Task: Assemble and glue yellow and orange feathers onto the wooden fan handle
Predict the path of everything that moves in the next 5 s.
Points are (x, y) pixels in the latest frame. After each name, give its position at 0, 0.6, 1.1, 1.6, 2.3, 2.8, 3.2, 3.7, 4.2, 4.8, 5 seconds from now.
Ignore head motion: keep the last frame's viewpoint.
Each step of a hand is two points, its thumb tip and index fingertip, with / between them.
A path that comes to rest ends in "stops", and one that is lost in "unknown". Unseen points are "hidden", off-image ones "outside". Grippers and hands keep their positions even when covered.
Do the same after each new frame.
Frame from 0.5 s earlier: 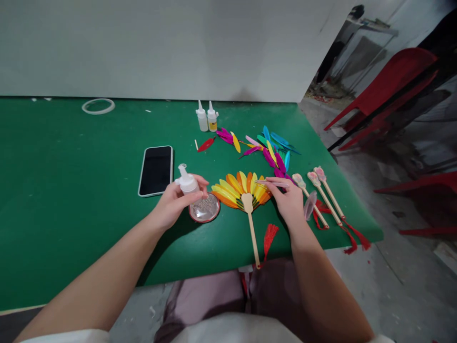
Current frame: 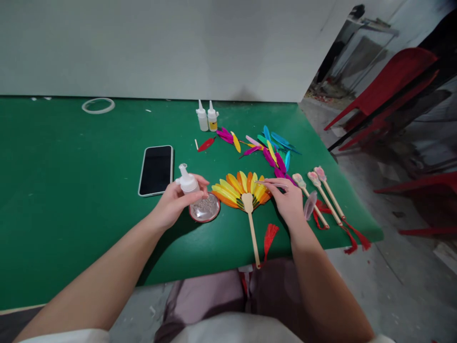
white glue bottle with nozzle: (189, 183) (189, 182) (189, 183) (189, 184) (189, 183) (189, 183) (201, 172) (210, 158) stops
left hand: (204, 193)/(206, 185) (204, 193)/(207, 185) (204, 193)/(206, 185) (204, 193)/(207, 185) (205, 194)/(207, 185) (204, 194)/(206, 185) (212, 178)/(212, 171) (219, 169)/(212, 151) (224, 178)/(234, 162) (250, 178)/(258, 179) (250, 179)/(257, 180)

